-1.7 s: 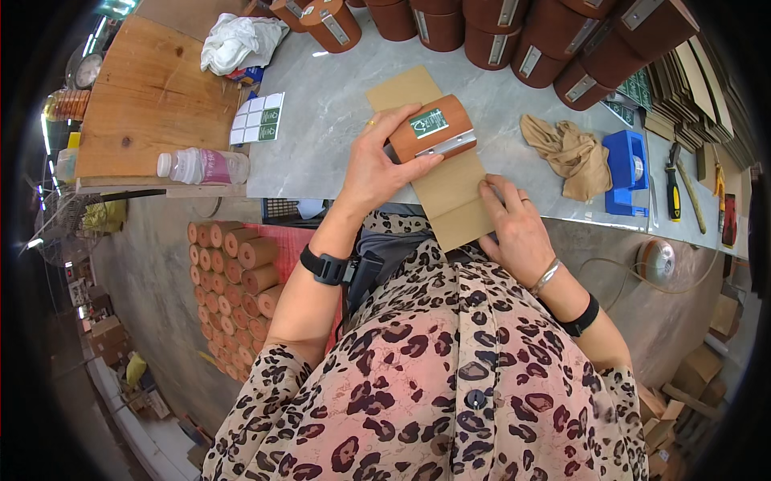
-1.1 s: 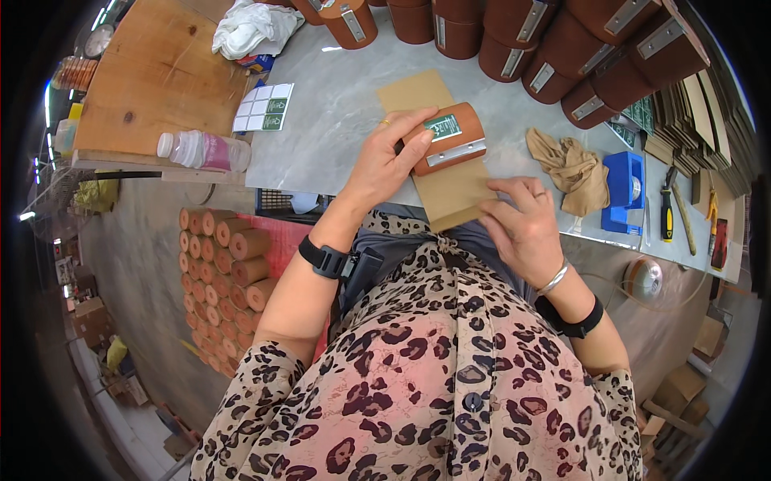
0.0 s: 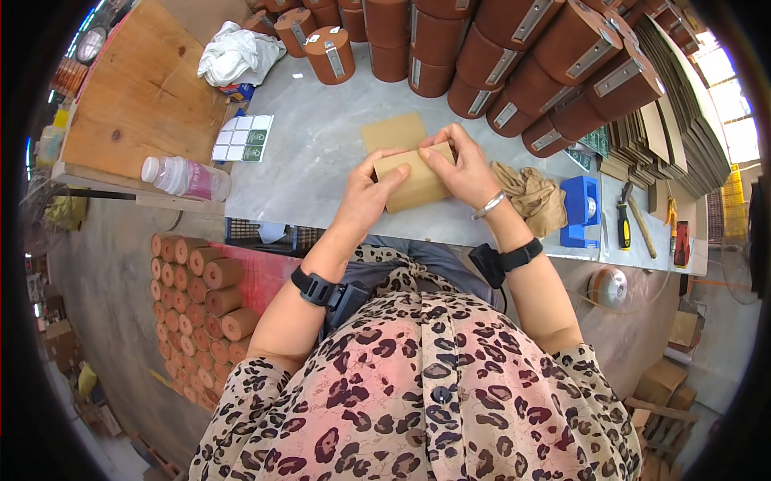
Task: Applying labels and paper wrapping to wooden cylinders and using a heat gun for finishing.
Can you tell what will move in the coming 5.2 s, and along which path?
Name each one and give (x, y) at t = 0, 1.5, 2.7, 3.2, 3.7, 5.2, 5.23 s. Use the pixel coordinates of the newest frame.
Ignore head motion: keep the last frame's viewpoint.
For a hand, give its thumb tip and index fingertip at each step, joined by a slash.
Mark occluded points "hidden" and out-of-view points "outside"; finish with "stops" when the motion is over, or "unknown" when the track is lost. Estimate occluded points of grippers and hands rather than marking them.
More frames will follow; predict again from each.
brown wooden cylinder with green label: (413, 177) (387, 185) (425, 199) (422, 195) (434, 202) (458, 188) (472, 187)
brown cardboard wrapping strip: (411, 172) (394, 182) (425, 200) (425, 222) (416, 192) (454, 213) (468, 209)
left hand: (410, 170)/(412, 156) (367, 150)/(380, 156) (431, 198)/(428, 181) (433, 224)/(406, 168) (422, 213)/(423, 167) (465, 236)/(454, 176) (480, 233)/(475, 176)
right hand: (424, 154)/(436, 147) (399, 213)/(405, 154) (436, 164)/(421, 171) (405, 228)/(427, 167) (468, 184)/(451, 175) (513, 230)/(535, 210) (545, 231)/(560, 218)

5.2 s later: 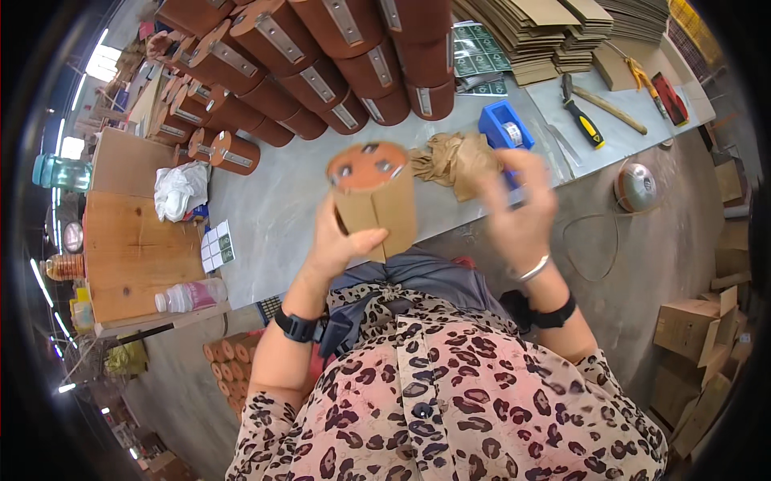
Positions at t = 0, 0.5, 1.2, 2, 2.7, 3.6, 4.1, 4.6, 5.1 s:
brown wooden cylinder with green label: (371, 192) (515, 124) (519, 124) (504, 128) (384, 215) (323, 379) (296, 348) (290, 368) (290, 368)
brown cardboard wrapping strip: (378, 214) (500, 127) (501, 129) (496, 132) (426, 212) (254, 450) (259, 405) (229, 383) (229, 383)
left hand: (393, 231)/(377, 178) (516, 136)/(511, 113) (519, 137)/(517, 109) (513, 171)/(490, 118) (408, 253)/(413, 159) (316, 379)/(321, 358) (307, 363)/(301, 349) (305, 361)/(305, 350) (260, 155)/(219, 162)
right hand: (473, 188)/(486, 164) (528, 148)/(525, 163) (541, 185)/(541, 199) (515, 157)/(526, 162) (418, 257)/(442, 152) (369, 255)/(362, 243) (391, 251)/(384, 238) (480, 169)/(477, 140) (457, 171)/(465, 146)

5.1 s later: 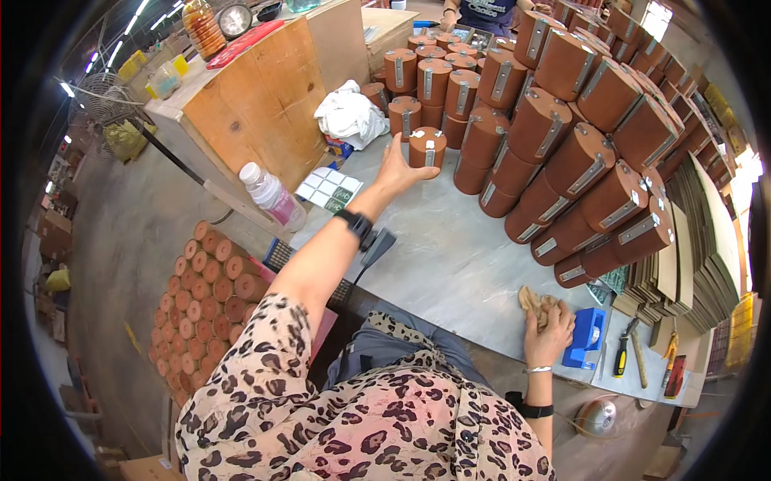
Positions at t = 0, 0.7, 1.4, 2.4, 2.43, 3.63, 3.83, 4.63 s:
brown wooden cylinder with metal strips: (425, 150) (448, 272) (442, 282) (450, 282) stops
tan wiping cloth: (538, 307) (459, 243) (436, 267) (494, 305) (495, 303) (525, 306) (527, 306) (521, 312)
plastic bottle with pink label: (273, 197) (273, 197) (273, 197) (281, 179) (278, 180) (488, 293) (498, 296) (511, 297)
left hand: (434, 173)/(395, 135) (458, 296)/(450, 246) (458, 302)/(457, 254) (315, 187)/(286, 192) (314, 188)/(287, 193) (423, 302)/(442, 246) (424, 298)/(449, 245) (428, 286)/(452, 235)
right hand: (529, 316)/(546, 306) (481, 257)/(479, 244) (457, 284)/(451, 271) (509, 312)/(511, 297) (511, 310)/(513, 296) (536, 297)/(521, 292) (537, 297)/(522, 292) (531, 299)/(515, 297)

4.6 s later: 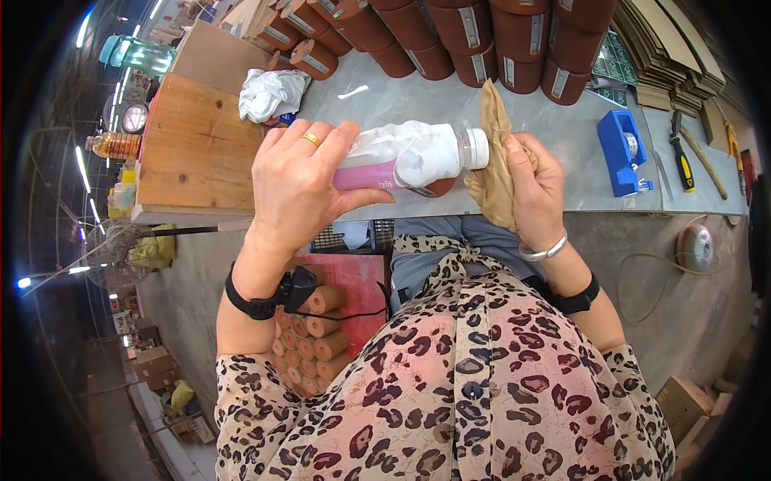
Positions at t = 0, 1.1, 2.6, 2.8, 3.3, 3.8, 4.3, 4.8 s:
brown wooden cylinder with metal strips: (431, 185) (431, 185) (426, 157) (432, 156) (417, 140) (377, 129) (365, 133) (420, 172)
tan wiping cloth: (495, 162) (465, 112) (459, 175) (464, 186) (429, 82) (419, 164) (447, 155) (384, 68)
plastic bottle with pink label: (392, 156) (242, 192) (249, 189) stops
left hand: (378, 194)/(353, 133) (284, 184)/(266, 197) (444, 181)/(397, 140) (448, 182)/(407, 139) (376, 127)/(420, 115) (339, 126)/(376, 104) (313, 128)/(370, 103) (369, 144)/(419, 130)
right hand: (509, 140)/(492, 148) (465, 113)/(469, 104) (474, 172)/(425, 122) (486, 183)/(439, 132) (434, 109)/(431, 88) (431, 173)/(420, 157) (458, 172)/(450, 153) (396, 80)/(400, 65)

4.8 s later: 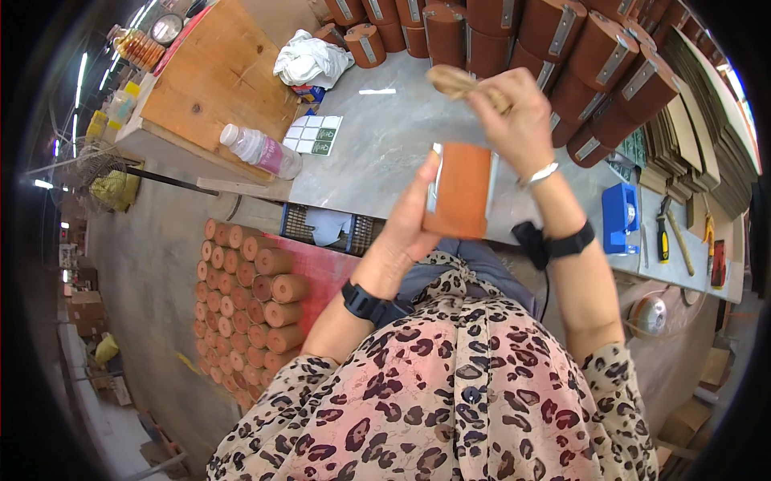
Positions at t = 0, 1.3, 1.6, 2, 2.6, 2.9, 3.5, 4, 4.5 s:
brown wooden cylinder with metal strips: (460, 191) (437, 174) (445, 180) (457, 192) (457, 185) (439, 169) (443, 191) (438, 147) (434, 150)
tan wiping cloth: (464, 87) (529, 150) (512, 156) (492, 123) (491, 122) (430, 276) (449, 184) (553, 180) (545, 178)
left hand: (423, 150)/(466, 153) (395, 159)/(448, 157) (405, 155)/(452, 161) (430, 166)/(469, 171) (426, 159)/(464, 164) (408, 152)/(452, 151) (408, 152)/(459, 160) (456, 175)/(430, 126) (395, 168)/(355, 146)
right hand: (471, 102)/(478, 91) (530, 149)/(535, 150) (511, 167)/(520, 163) (490, 134)/(502, 129) (489, 141)/(498, 134) (449, 261)/(448, 247) (461, 190)/(467, 170) (554, 189)/(566, 167) (542, 185)/(551, 156)

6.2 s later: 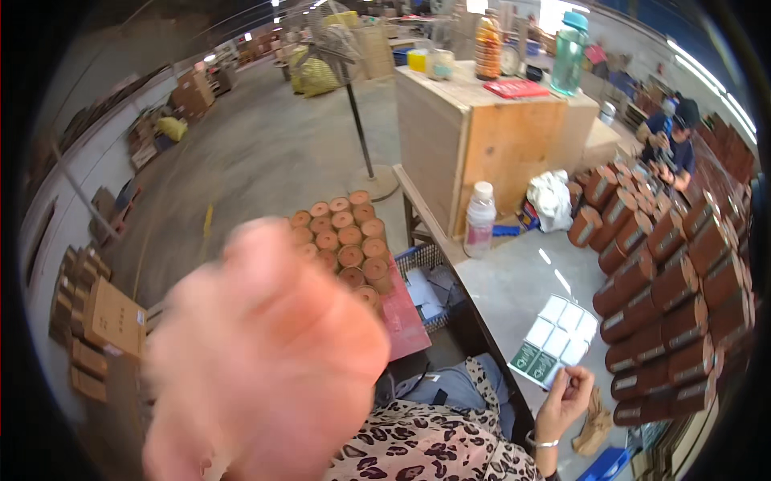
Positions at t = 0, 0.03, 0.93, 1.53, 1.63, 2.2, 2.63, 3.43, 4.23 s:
white label backing sheet: (554, 340) (549, 342) (575, 339) (562, 326) (560, 322) (561, 320) (545, 275) (520, 255) (520, 255)
green sticker label: (542, 367) (539, 366) (548, 361) (547, 348) (546, 346) (541, 348) (586, 344) (549, 355) (565, 364)
left hand: outside outside (545, 332)/(546, 322) (549, 350)/(553, 345) (549, 350)/(552, 344) (544, 353)/(550, 344) (525, 304)/(529, 297) (556, 354)/(552, 357) (553, 360)/(555, 347)
right hand: (564, 372)/(566, 371) (562, 372)/(565, 371) (579, 366)/(586, 362) (545, 367)/(560, 360) (545, 368)/(557, 361) (551, 369)/(557, 361) (591, 358)/(593, 358) (560, 358)/(564, 358) (580, 369)/(579, 372)

